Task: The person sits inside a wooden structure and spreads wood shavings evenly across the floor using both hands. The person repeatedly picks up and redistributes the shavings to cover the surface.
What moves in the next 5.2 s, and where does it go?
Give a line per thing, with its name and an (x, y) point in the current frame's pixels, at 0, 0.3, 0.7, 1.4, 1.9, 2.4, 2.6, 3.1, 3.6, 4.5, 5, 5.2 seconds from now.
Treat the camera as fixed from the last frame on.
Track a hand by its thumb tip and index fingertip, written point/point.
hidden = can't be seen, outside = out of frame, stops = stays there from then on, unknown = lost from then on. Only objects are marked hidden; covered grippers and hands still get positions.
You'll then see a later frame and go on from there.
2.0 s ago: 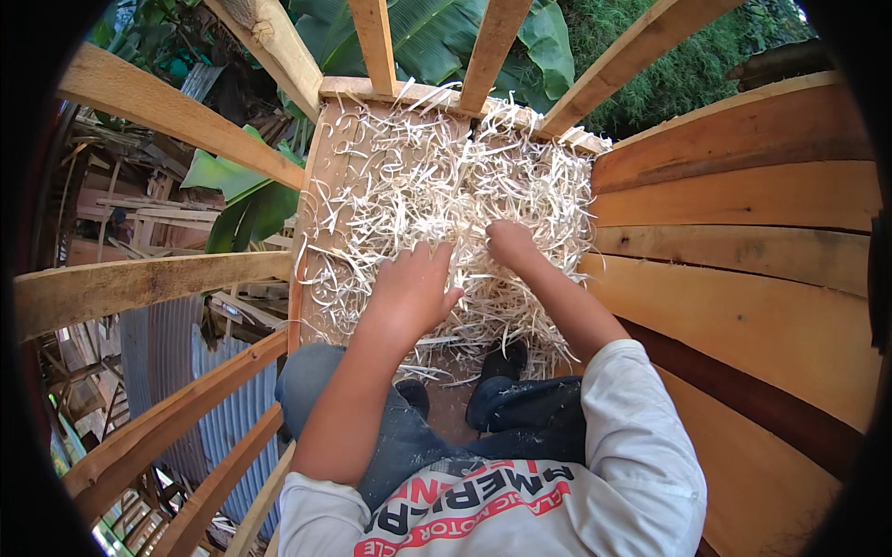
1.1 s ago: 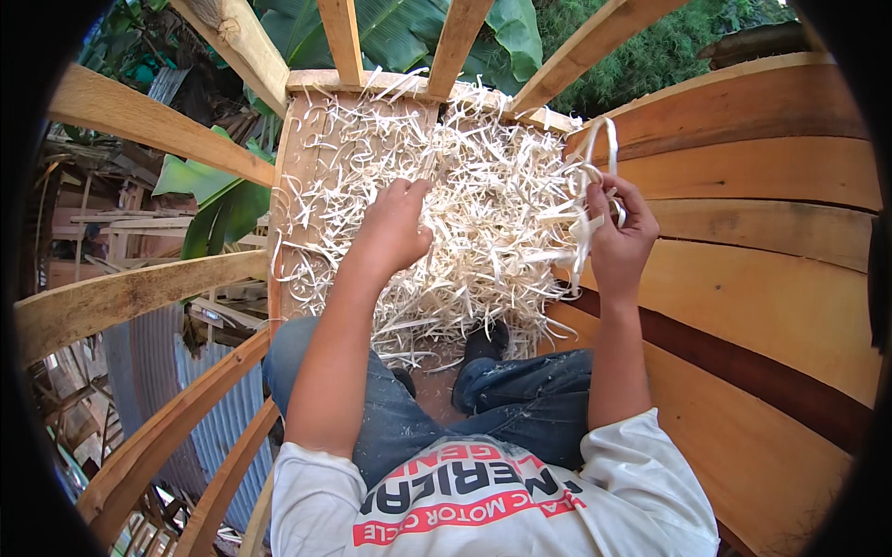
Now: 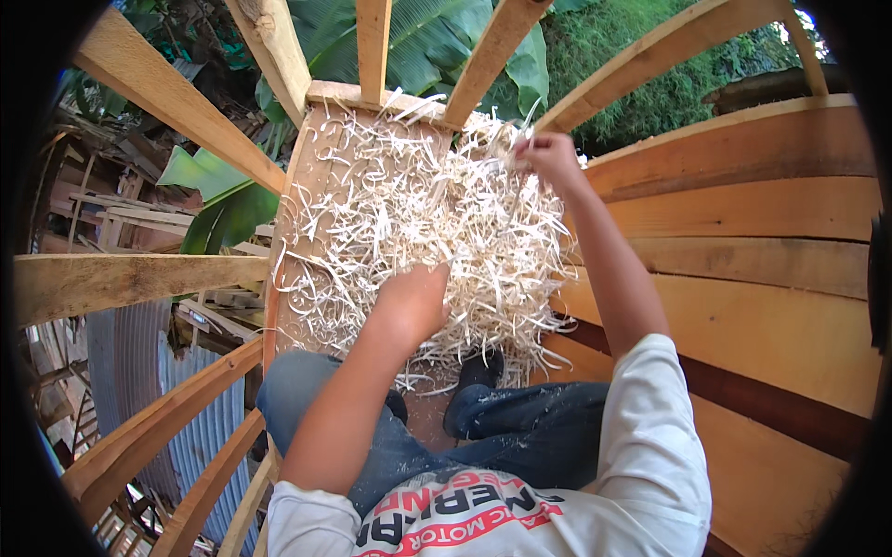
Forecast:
pile of pale wood shavings: (439, 244) (439, 244) (432, 238) (456, 233) (456, 233) (456, 233) (456, 233) (456, 233) (430, 245) stops
bunch of looped wood shavings: (519, 153) (528, 59) hidden hidden hidden hidden hidden hidden hidden hidden hidden hidden
tuft of curly wood shavings: hidden hidden hidden (545, 246) (615, 216) (606, 215) (531, 230) (509, 72) hidden hidden hidden hidden
small bunch of wood shavings: hidden hidden hidden hidden hidden hidden hidden hidden hidden (543, 216) (532, 79) hidden
left hand: (443, 309)/(436, 278) (439, 331)/(429, 294) (442, 324)/(434, 288) (515, 271)/(513, 234) (468, 263)/(456, 221) (466, 279)/(448, 279) (445, 301)/(433, 278) (438, 323)/(429, 286) (452, 314)/(444, 278) (480, 286)/(459, 272) (450, 305)/(431, 281) (431, 296)/(419, 269)
right hand: (522, 149)/(517, 146) (536, 78)/(542, 61) (463, 275)/(470, 248) (535, 251)/(532, 245) (608, 224)/(599, 217) (599, 219)/(586, 213) (525, 228)/(521, 226) (497, 120)/(514, 90) (481, 265)/(479, 264) (539, 220)/(532, 215) (519, 101)/(526, 81) (484, 185)/(493, 164)

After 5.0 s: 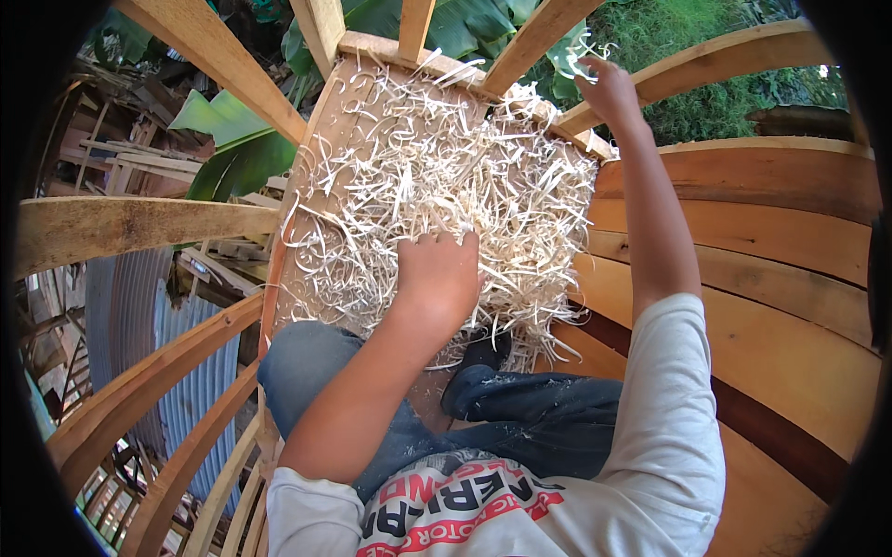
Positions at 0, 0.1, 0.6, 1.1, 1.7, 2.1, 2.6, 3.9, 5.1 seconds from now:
bunch of long curved shavings: hidden hidden (499, 212) (586, 228) (570, 208) (603, 55) hidden hidden hidden
small bunch of shaving strips: hidden hidden hidden hidden hidden hidden (530, 234) (542, 242) (611, 56)
left hand: (477, 278)/(459, 251) (457, 267)/(447, 236) (441, 251)/(437, 222) (546, 231)/(553, 183) (497, 231)/(478, 237) (483, 240)/(464, 248) (529, 231)/(526, 242) (511, 256)/(516, 217) (462, 272)/(451, 249)
right hand: (570, 78)/(578, 59) (521, 159)/(532, 138) (498, 227)/(501, 213) (574, 225)/(563, 215) (562, 201)/(552, 200) (581, 65)/(611, 60) (521, 249)/(503, 244) (531, 256)/(530, 254) (607, 60)/(621, 58)

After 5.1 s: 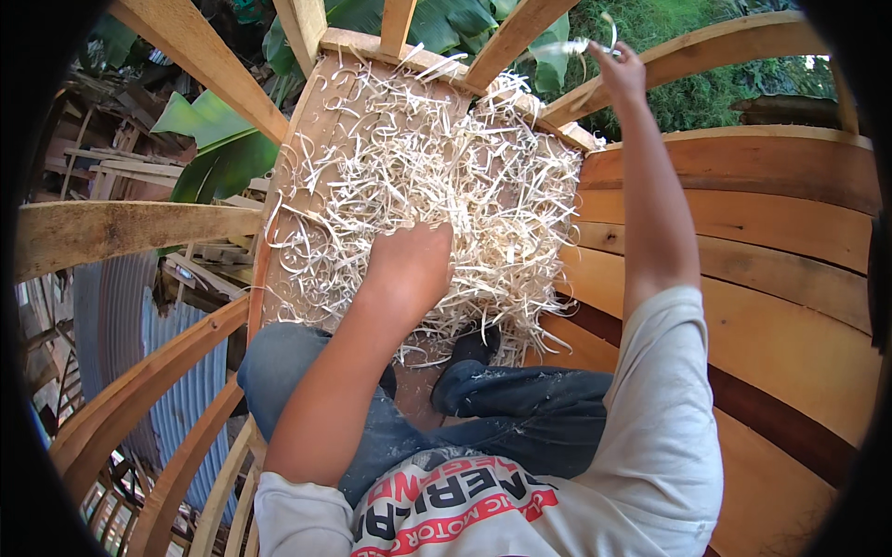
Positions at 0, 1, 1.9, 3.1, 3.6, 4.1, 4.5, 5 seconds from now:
pile of pale wood shavings: (435, 202) (435, 202) (435, 202) (423, 204) (403, 195) stops
bunch of thin wood shavings: hidden (538, 219) (671, 98) hidden hidden hidden hidden hidden
bunch of long flat shavings: hidden hidden hidden hidden (547, 244) (613, 239) (579, 242) (538, 272)
left hand: (442, 268)/(430, 245) (472, 253)/(470, 197) (441, 286)/(442, 284) (430, 283)/(431, 252) (436, 255)/(441, 236) (498, 232)/(479, 232) (463, 198)/(425, 219) (487, 231)/(473, 193)
right hand: (581, 50)/(595, 48) (540, 224)/(537, 222) (704, 117)/(702, 104) (494, 271)/(501, 256) (559, 241)/(560, 230) (620, 243)/(623, 215) (604, 240)/(602, 227) (522, 260)/(531, 229)

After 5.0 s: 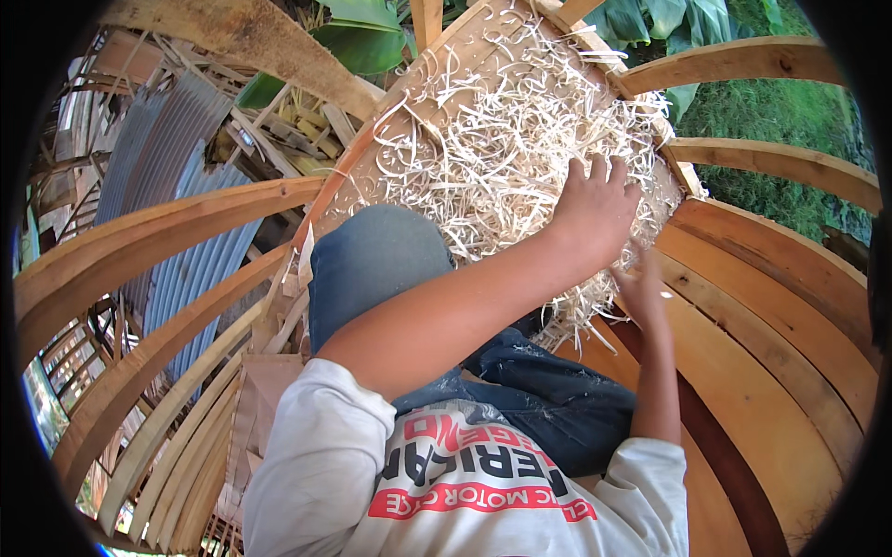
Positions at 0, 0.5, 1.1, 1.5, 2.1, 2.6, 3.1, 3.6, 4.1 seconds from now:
pile of pale wood shavings: (509, 167) (525, 169) (588, 186) stops
bunch of long flat shavings: (623, 281) (587, 254) (679, 229) (641, 232) (641, 278) (651, 280) (639, 276) (660, 200) (780, 108)
left hand: (618, 223)/(622, 185) (607, 210)/(607, 171) (609, 187)/(593, 179) (672, 168)/(675, 127) (623, 279)/(683, 228) (635, 292)/(628, 271) (628, 282)/(616, 269) (624, 226)/(626, 176) (576, 259)/(589, 209)
right hand: (616, 264)/(633, 241) (590, 265)/(597, 256) (685, 254)/(683, 257) (640, 254)/(647, 253) (642, 292)/(662, 260) (652, 292)/(671, 272) (648, 295)/(654, 284) (691, 203)/(698, 207) (747, 115)/(747, 108)

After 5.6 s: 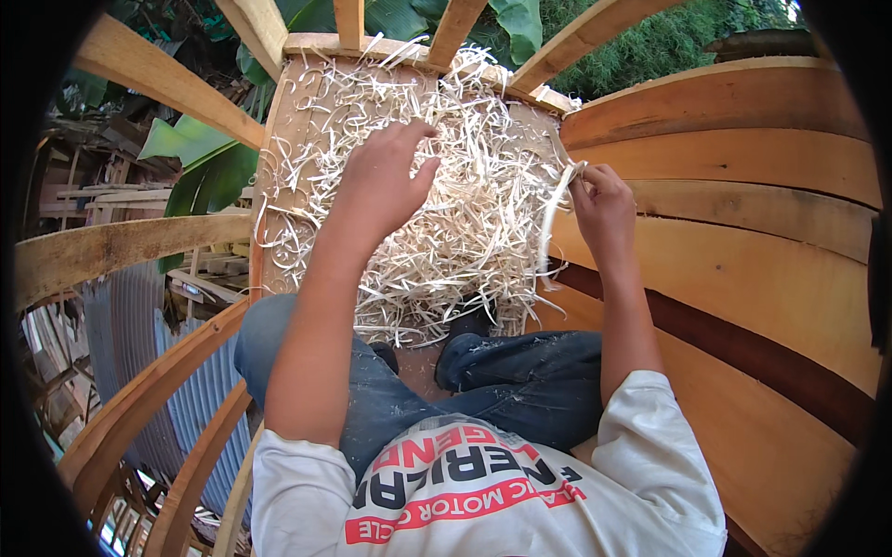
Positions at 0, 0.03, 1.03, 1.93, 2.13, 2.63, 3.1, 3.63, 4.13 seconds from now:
pile of pale wood shavings: (439, 209) (439, 209) (439, 209) (439, 209) (439, 209) (439, 209) (409, 196) (429, 192) (427, 195)
long ribbon-like wood shavings: (560, 198) (577, 207) (560, 153) outside outside hidden hidden hidden hidden
left hand: (433, 163)/(427, 136) (435, 163)/(430, 135) (503, 223)/(495, 199) (438, 302)/(429, 260) (442, 315)/(431, 276) (438, 306)/(431, 260) (403, 273)/(390, 232) (416, 246)/(401, 217) (422, 238)/(408, 208)
right hand: (571, 174)/(574, 174) (577, 169)/(579, 169) (546, 162)/(536, 167) outside (513, 11)/outside (446, 248)/(427, 200) (495, 262)/(494, 236) (472, 256)/(484, 244) (537, 218)/(546, 220)

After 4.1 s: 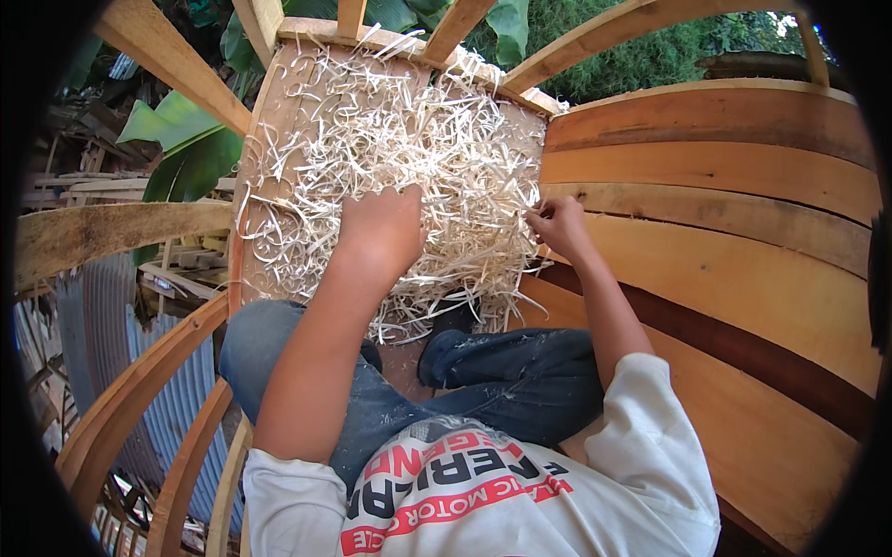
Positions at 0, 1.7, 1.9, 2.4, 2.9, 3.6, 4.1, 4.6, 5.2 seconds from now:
large tangled bunch of shavings: hidden hidden hidden (453, 241) (522, 209) (608, 179) (561, 195) (629, 186) (559, 188)
left hand: (419, 232)/(404, 201) (410, 222)/(398, 189) (401, 222)/(387, 189) (407, 213)/(397, 180) (456, 216)/(460, 191) (381, 211)/(383, 214) (481, 226)/(478, 157) (432, 238)/(446, 216) (388, 217)/(397, 184)
right hand: (526, 216)/(534, 218) (447, 264)/(456, 213) (399, 268)/(416, 227) (450, 245)/(453, 234) (548, 201)/(545, 187) (658, 174)/(656, 169) (581, 171)/(575, 170) (656, 175)/(647, 173) (561, 167)/(553, 171)

